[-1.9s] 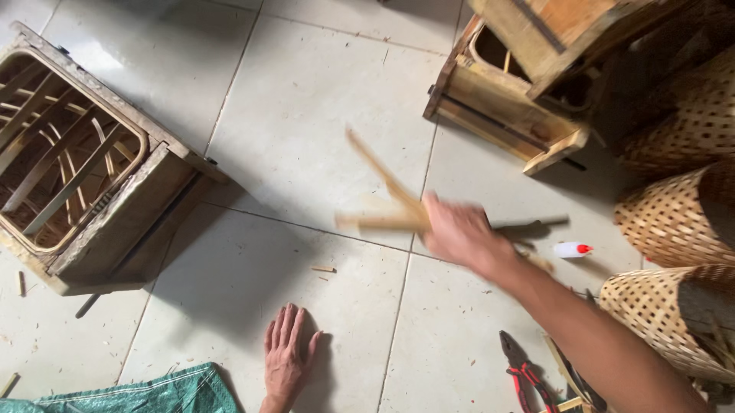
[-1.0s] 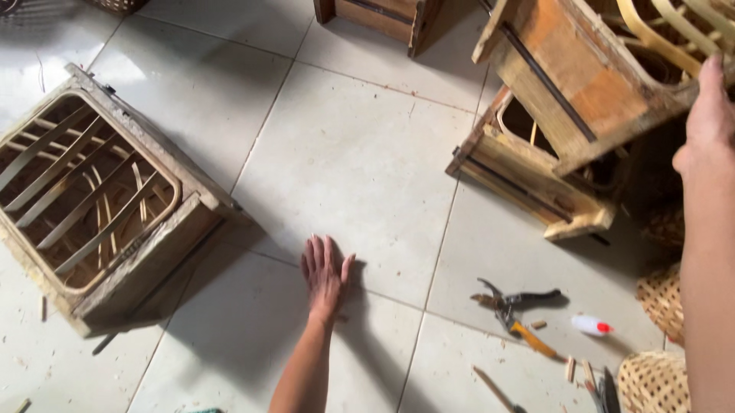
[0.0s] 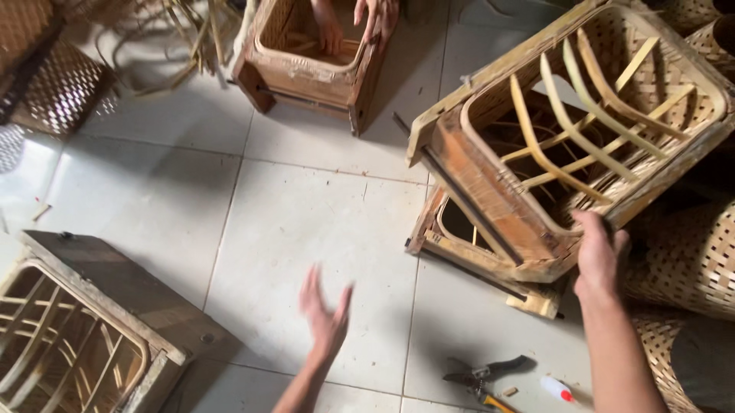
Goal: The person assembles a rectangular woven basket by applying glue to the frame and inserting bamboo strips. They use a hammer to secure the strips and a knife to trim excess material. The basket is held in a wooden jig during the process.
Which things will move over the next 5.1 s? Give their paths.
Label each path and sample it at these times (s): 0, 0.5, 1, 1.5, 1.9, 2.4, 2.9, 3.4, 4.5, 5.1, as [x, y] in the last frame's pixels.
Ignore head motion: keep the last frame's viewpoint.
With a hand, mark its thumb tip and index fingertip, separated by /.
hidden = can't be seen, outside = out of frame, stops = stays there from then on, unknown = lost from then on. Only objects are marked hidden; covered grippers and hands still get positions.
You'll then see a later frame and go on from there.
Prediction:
wooden jig with woven basket, pale side boards: [577, 138] [565, 135] [446, 246] [367, 396] [331, 349] [340, 334] [340, 334] [340, 334] [358, 353] [367, 319]
wooden jig with woven basket, reddish side board: [482, 258] [482, 258] [482, 258] [482, 258] [482, 258] [591, 195] [567, 272] [646, 281] outside outside
left hand: [352, 289]/[316, 267] [431, 106]/[416, 102] [336, 334]/[319, 326] outside outside outside/[449, 394] [519, 352]/[460, 315] [547, 327]/[512, 283] outside outside
right hand: [573, 215]/[602, 223] [534, 218]/[558, 234] [507, 359]/[513, 340] outside outside/[437, 383] [626, 291]/[622, 300] [535, 357]/[537, 356] [570, 349]/[565, 340] [565, 408]/[597, 373] outside/[606, 412]

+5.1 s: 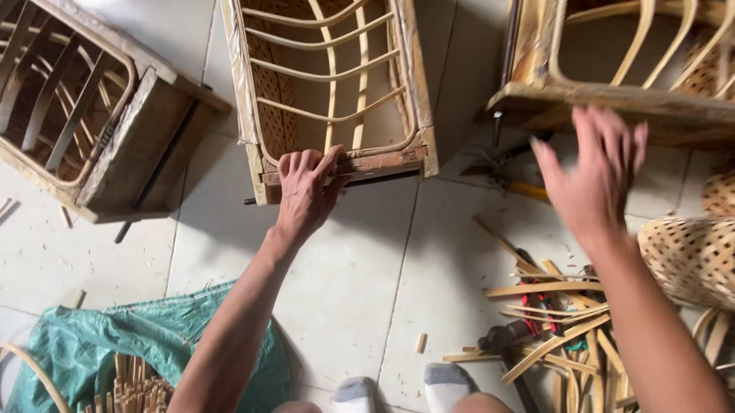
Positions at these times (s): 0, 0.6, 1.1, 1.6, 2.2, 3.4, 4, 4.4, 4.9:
wooden jig with woven basket, pale side boards: [331, 83] [352, 226] [374, 197] [380, 192] [384, 197] [369, 205] [370, 196] [370, 199] [368, 206]
dark-headed hammer: [511, 361] [535, 327] [592, 352] [493, 312] [310, 339] [244, 238] [243, 226] [266, 221] [302, 72]
left hand: [346, 179]/[339, 144] [381, 345]/[374, 313] [319, 311]/[304, 284] [330, 310]/[315, 286] [293, 320]/[319, 295] [314, 316]/[306, 301] [309, 304]/[303, 287] [306, 290]/[298, 273] [304, 292]/[295, 275]
right hand: [539, 156]/[569, 135] [535, 353]/[557, 323] [601, 357]/[622, 332] [517, 315]/[518, 300] [365, 323]/[345, 297] [299, 224]/[292, 200] [300, 223]/[291, 201] [310, 222]/[302, 200] [340, 82]/[342, 88]

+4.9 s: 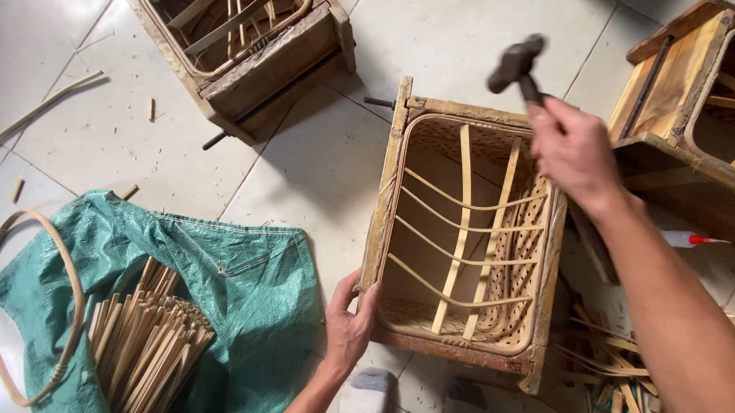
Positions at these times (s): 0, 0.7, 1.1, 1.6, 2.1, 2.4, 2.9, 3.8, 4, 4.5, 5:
wooden jig with woven basket, pale side boards: [469, 233] [464, 230] [459, 231] [465, 239] [475, 237] [480, 235] [475, 238] [444, 241] [459, 242] [432, 232] [454, 238]
dark-headed hammer: [533, 98] [591, 150] [585, 201] [569, 353] [512, 392] [450, 381] [437, 324] outside stops
left hand: [375, 288]/[367, 266] [407, 328]/[396, 298] [418, 354]/[409, 320] [418, 362]/[412, 331] [384, 324]/[366, 291] [346, 303]/[363, 285] [356, 317]/[349, 288] [400, 361]/[399, 335] [411, 368]/[407, 331] [342, 315]/[325, 287] [360, 306]/[356, 292]
right hand: [532, 118]/[519, 121] [592, 160]/[582, 155] [589, 223]/[579, 210] [570, 375]/[568, 351] outside/[521, 380] [470, 409]/[454, 361] [452, 350]/[450, 314] outside [616, 324]/[623, 312] [612, 342]/[614, 346] [563, 341]/[593, 335]

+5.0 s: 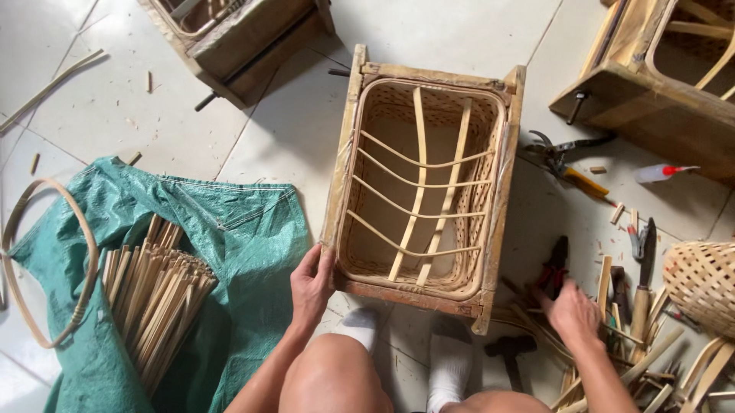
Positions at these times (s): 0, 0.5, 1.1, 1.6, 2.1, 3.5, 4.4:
red and black pliers: [555, 271] [570, 268] [629, 265] [410, 132] [401, 130] [560, 327] [529, 278]
left hand: [330, 253]/[329, 243] [325, 230]/[333, 223] [358, 137]/[349, 122] [355, 138]/[347, 121] [353, 140]/[346, 124] [376, 290]/[366, 270] [367, 267]/[347, 239]
right hand: [540, 295]/[569, 288] [555, 272]/[560, 286] [610, 263]/[613, 280] [436, 155]/[435, 148] [420, 154]/[433, 154] [533, 327]/[532, 329] [537, 304]/[517, 319]

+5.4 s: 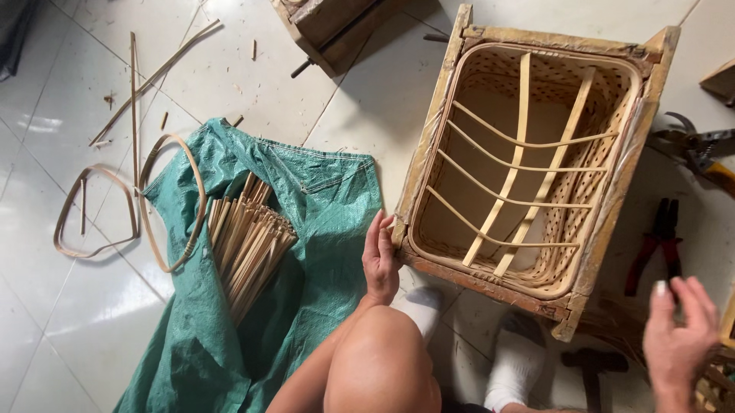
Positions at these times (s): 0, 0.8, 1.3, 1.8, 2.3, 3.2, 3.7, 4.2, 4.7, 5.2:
wooden jig with woven basket, pale side boards: [526, 170] [497, 182] [510, 174] [493, 165] [491, 165] [493, 164] [494, 166] [500, 167] [500, 171] [502, 174]
small glue bottle with red cap: hidden outside [605, 89] [552, 57] [543, 55] [576, 59] [609, 67] [643, 76] [640, 82] [660, 136]
right hand: [662, 294]/[673, 291] outside [599, 121]/[619, 84] [558, 81]/[568, 50] [554, 74]/[559, 45] [583, 81]/[592, 53] [617, 87]/[629, 63] [643, 99]/[661, 76] [643, 99]/[661, 81] [647, 160]/[666, 154]

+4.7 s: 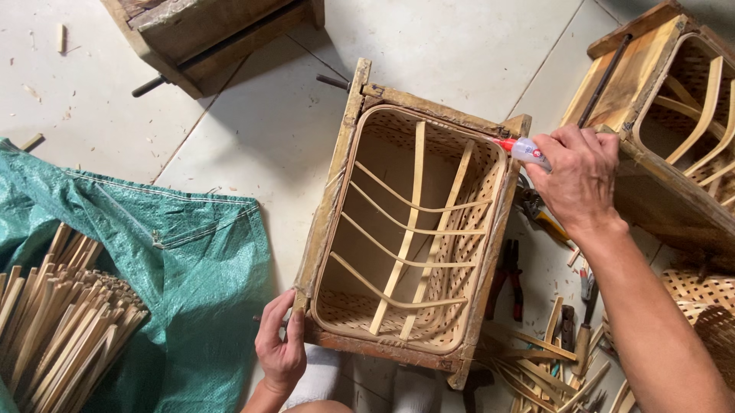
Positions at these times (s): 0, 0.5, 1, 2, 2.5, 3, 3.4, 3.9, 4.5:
small glue bottle with red cap: [526, 151] [540, 202] [507, 239] [496, 312] [488, 318] [483, 355] [480, 363] [473, 407] [476, 388]
right hand: [524, 160]/[537, 146] [530, 215]/[540, 206] [513, 238]/[497, 239] [501, 312]/[486, 305] [495, 318]/[479, 318] [491, 357]/[474, 349] [486, 362]/[470, 356] [475, 401]/[463, 395] [473, 406]/[483, 374]

